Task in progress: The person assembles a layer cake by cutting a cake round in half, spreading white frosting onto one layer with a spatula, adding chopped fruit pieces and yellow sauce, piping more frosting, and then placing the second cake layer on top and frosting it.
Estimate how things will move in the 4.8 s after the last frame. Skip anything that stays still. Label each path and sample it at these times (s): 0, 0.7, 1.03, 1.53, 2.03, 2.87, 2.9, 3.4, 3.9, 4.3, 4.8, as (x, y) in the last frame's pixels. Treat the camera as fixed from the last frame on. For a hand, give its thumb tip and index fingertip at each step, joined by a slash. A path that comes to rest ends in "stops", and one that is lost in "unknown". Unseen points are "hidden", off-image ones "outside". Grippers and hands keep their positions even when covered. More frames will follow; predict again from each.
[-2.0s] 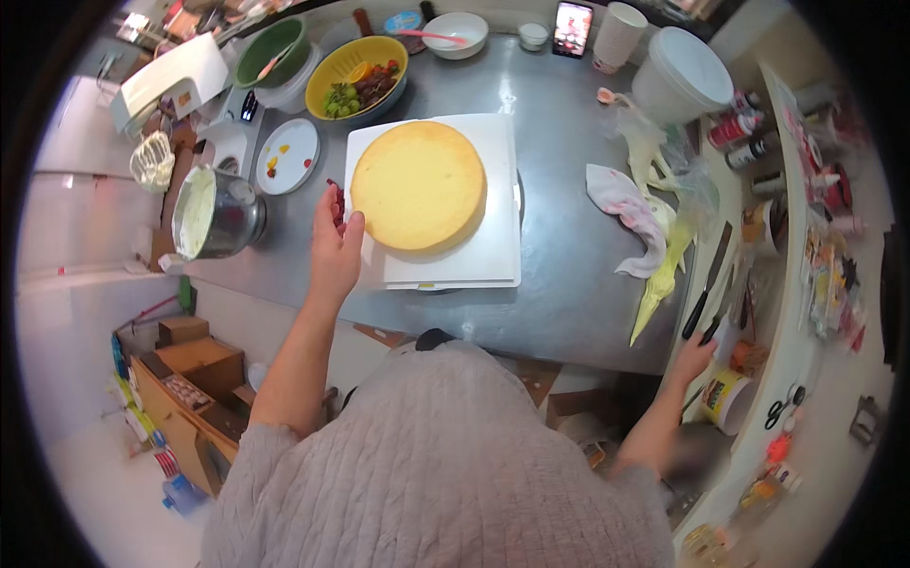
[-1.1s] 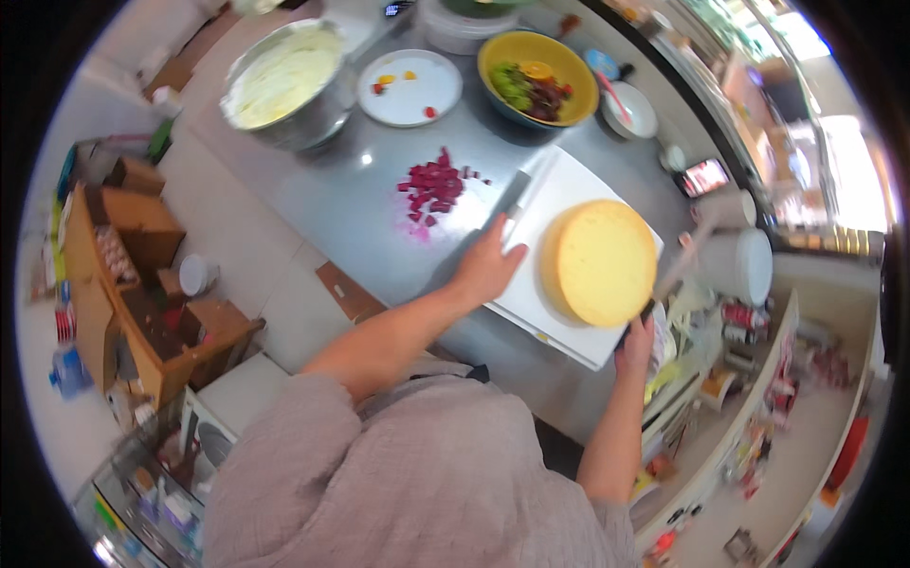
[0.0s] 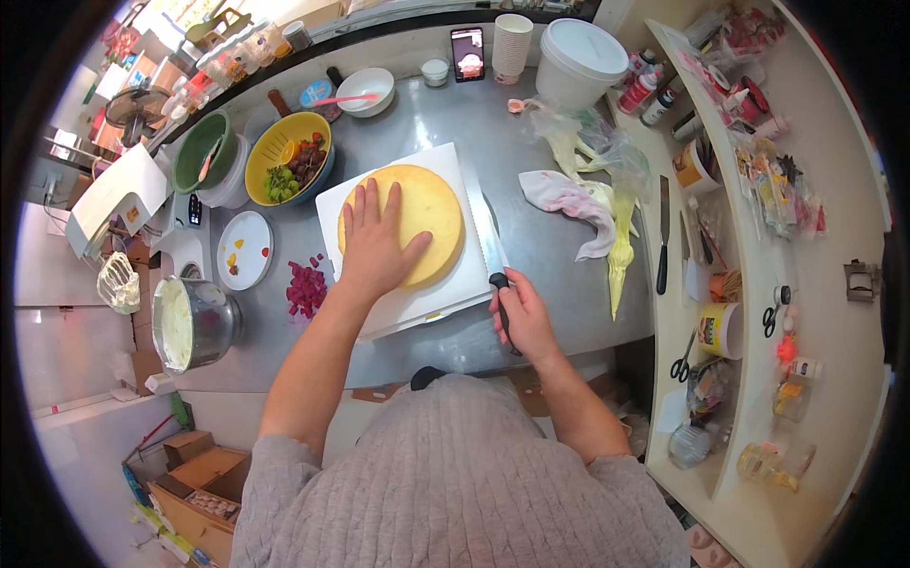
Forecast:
long serrated knife with black handle: (488, 244) (479, 242) (491, 280) (472, 285) (442, 287) (399, 304) (394, 306) (610, 267) (577, 335) (673, 293) (686, 292)
left hand: (425, 236)/(393, 187) (423, 232)/(393, 184) (422, 233)/(394, 186) (425, 232)/(399, 185) (431, 231)/(403, 186) (431, 228)/(397, 185) (430, 228)/(396, 186) (320, 244)/(295, 218) (328, 232)/(334, 226) (339, 232)/(344, 233) (355, 210)/(357, 204)
right hand: (504, 289)/(499, 270) (495, 297)/(490, 276) (512, 331)/(505, 309) (497, 316)/(486, 297) (471, 305)/(461, 287) (445, 322)/(431, 310) (435, 321)/(420, 310) (604, 351)/(616, 324) (585, 396)/(587, 374) (658, 333)/(669, 317) (556, 252)/(555, 231)

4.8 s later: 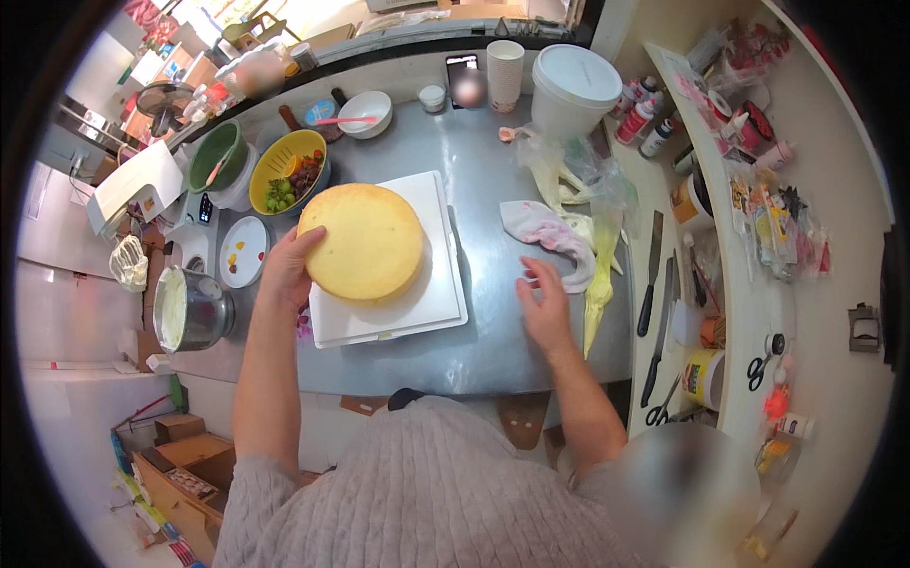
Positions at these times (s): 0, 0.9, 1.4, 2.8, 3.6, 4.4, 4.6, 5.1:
thin golden top cake layer: (361, 240) (512, 342) stops
steel mixing bowl of frosting: (192, 310) (192, 310) (192, 310) (186, 302) (203, 326) (202, 331) (195, 336) (188, 325)
pink-handled rubber spatula: (219, 168) (219, 168) hidden (190, 184) (211, 283) (240, 362) (223, 347) (211, 311)
left hand: (322, 225)/(329, 219) (477, 345)/(477, 342) (384, 370)/(390, 371) (179, 339)/(181, 338) (181, 315)/(176, 308) (180, 328)/(176, 321) (176, 338)/(173, 331) (172, 332)/(171, 328)
right hand: (522, 282)/(524, 261) (545, 327)/(543, 319) (640, 308)/(653, 296) (205, 215)/(207, 210) (241, 279)/(228, 269) (257, 364)/(263, 360) (244, 344)/(242, 333) (227, 314)/(238, 309)

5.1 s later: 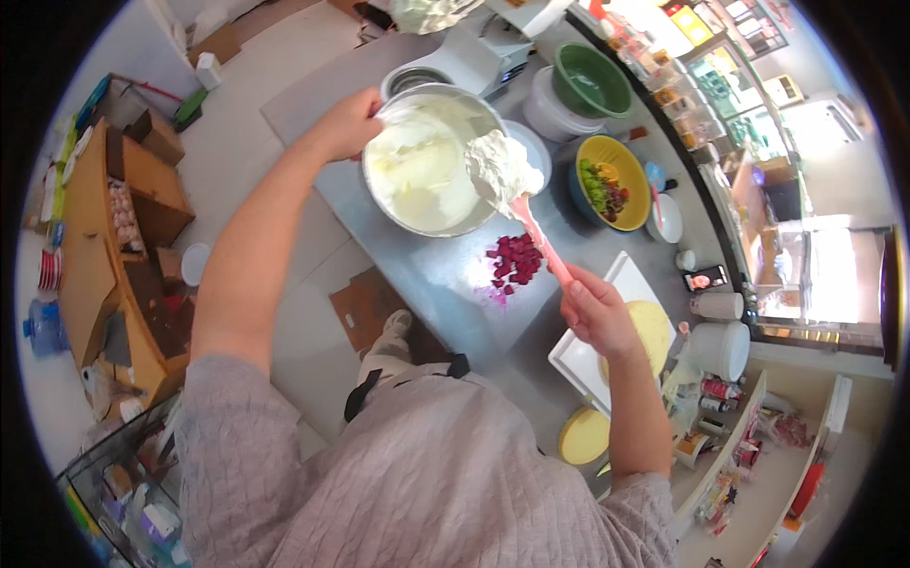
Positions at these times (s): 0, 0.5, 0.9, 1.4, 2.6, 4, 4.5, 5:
steel mixing bowl of frosting: (435, 160) (439, 158) (434, 161) (433, 164) (418, 156) (487, 223) (443, 182) (463, 195)
pink-handled rubber spatula: (535, 231) (681, 402) (646, 408) (625, 384) (660, 447) (537, 252) (513, 244) (537, 198)
left hand: (382, 122)/(384, 116) (337, 143)/(337, 138) (327, 136)/(328, 134) (320, 128)/(321, 132) (313, 126)/(317, 132) (457, 171)/(457, 158) (363, 199)/(356, 212) (412, 141)/(408, 138)
right hand: (574, 281)/(553, 267) (652, 440)/(676, 426) (623, 440)/(629, 425) (602, 443)/(620, 428) (643, 481)/(659, 469) (562, 286)/(556, 258) (558, 291)/(544, 279) (592, 257)/(583, 224)

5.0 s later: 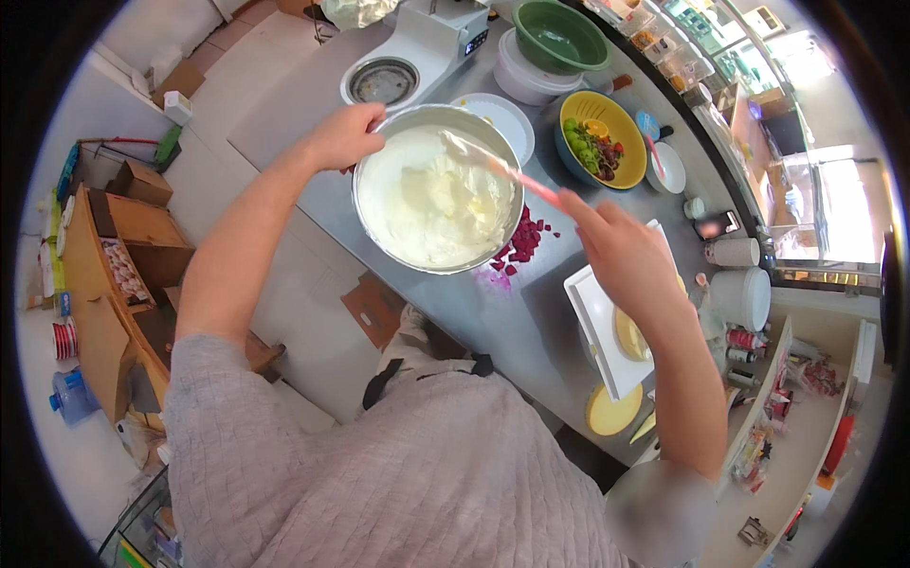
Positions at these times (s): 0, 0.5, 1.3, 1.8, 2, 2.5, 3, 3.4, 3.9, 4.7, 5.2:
white square cake board on turntable: (621, 312) (621, 312) (621, 312) (621, 312) (621, 312) (621, 312) (621, 312) (635, 315) (648, 317) stops
steel mixing bowl of frosting: (438, 187) (437, 199) (431, 172) (407, 156) (397, 154) (419, 142) (425, 141) (422, 150) stops
pink-handled rubber spatula: (518, 177) (454, 287) (462, 280) (668, 398) (682, 372) (515, 160) (497, 116) (511, 140) stops
pink-stained white cloth: (701, 381) (701, 381) (701, 381) (701, 381) (701, 381) (701, 381) (701, 381) (701, 381) (670, 353) (691, 411) (684, 358)
left hand: (376, 140)/(372, 138) (396, 148)/(397, 136) (361, 136)/(363, 117) (312, 151)/(311, 152) (307, 153)/(308, 151) (355, 115)/(353, 109) (344, 103)/(348, 96) (433, 309)/(436, 321) (653, 431)/(651, 421) (692, 412)/(700, 405) (701, 356)/(688, 325)
right hand: (587, 234)/(571, 198) (491, 323)/(478, 313) (505, 336)/(485, 311) (645, 440)/(664, 429) (660, 423)/(664, 405) (574, 202)/(574, 183) (483, 159)/(491, 109) (624, 417)/(627, 408) (671, 377)/(671, 372) (693, 427)/(691, 406) (657, 447)/(661, 444)

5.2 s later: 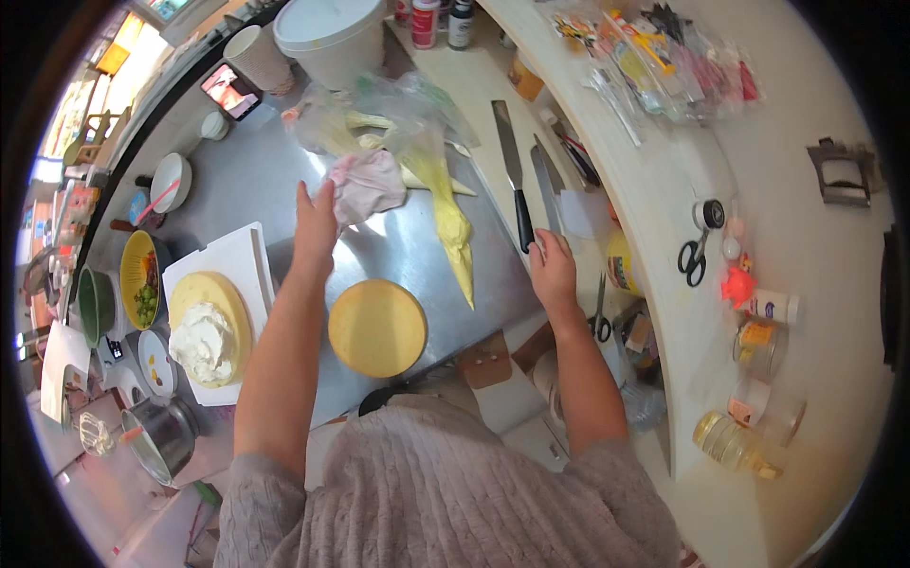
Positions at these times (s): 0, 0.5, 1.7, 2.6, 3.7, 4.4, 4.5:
thick bottom cake layer: (209, 328) (209, 328) (219, 322) (227, 320) (219, 320) (211, 323) (211, 323)
white square cake board on turntable: (220, 315) (220, 315) (232, 328) (238, 322) (230, 327) stops
metal icing spatula with black handle: (513, 175) (523, 180) (276, 284) (263, 339) (283, 346) (268, 330) (269, 321)
left hand: (331, 182)/(302, 185) (281, 415)/(293, 402) (256, 396)/(265, 377) (266, 394)/(273, 373) (234, 393)/(238, 372) stops
right hand: (534, 246)/(539, 233) (518, 212)/(519, 201) (302, 307)/(282, 284) (304, 361)/(281, 343) (307, 363)/(290, 343) (312, 347)/(295, 325) (314, 338)/(298, 316)

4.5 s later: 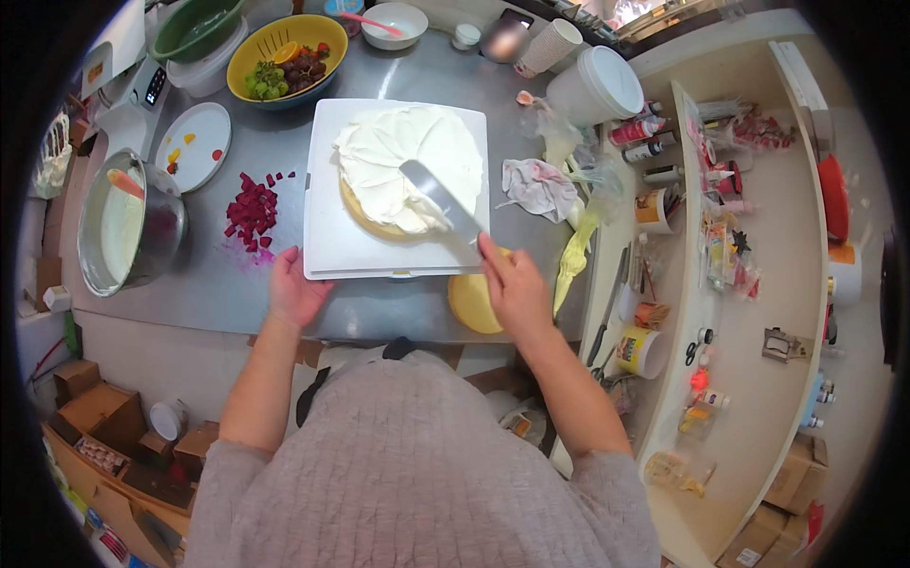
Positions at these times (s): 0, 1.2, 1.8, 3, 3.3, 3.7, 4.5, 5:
thick bottom cake layer: (408, 170) (410, 174) (407, 182) (421, 174) (425, 173) (426, 168) (435, 172) (439, 180)
white square cake board on turntable: (397, 187) (397, 189) (397, 197) (411, 191) stops
metal icing spatula with black handle: (458, 220) (517, 211) (453, 237) (588, 224) (582, 188) (440, 182) (375, 166) (370, 153)
left hand: (293, 249)/(322, 235) (299, 252)/(326, 236) (325, 269)/(355, 261) (297, 262)/(328, 247) (316, 265)/(352, 253) (315, 255)/(365, 248) (281, 237)/(347, 223) (292, 243)/(354, 231)
right hand: (505, 264)/(501, 238) (525, 259)/(527, 232) (483, 276)/(480, 251) (585, 251)/(583, 230) (593, 233)/(589, 200) (458, 204)/(444, 188) (382, 182)/(375, 173) (401, 155)/(374, 149)

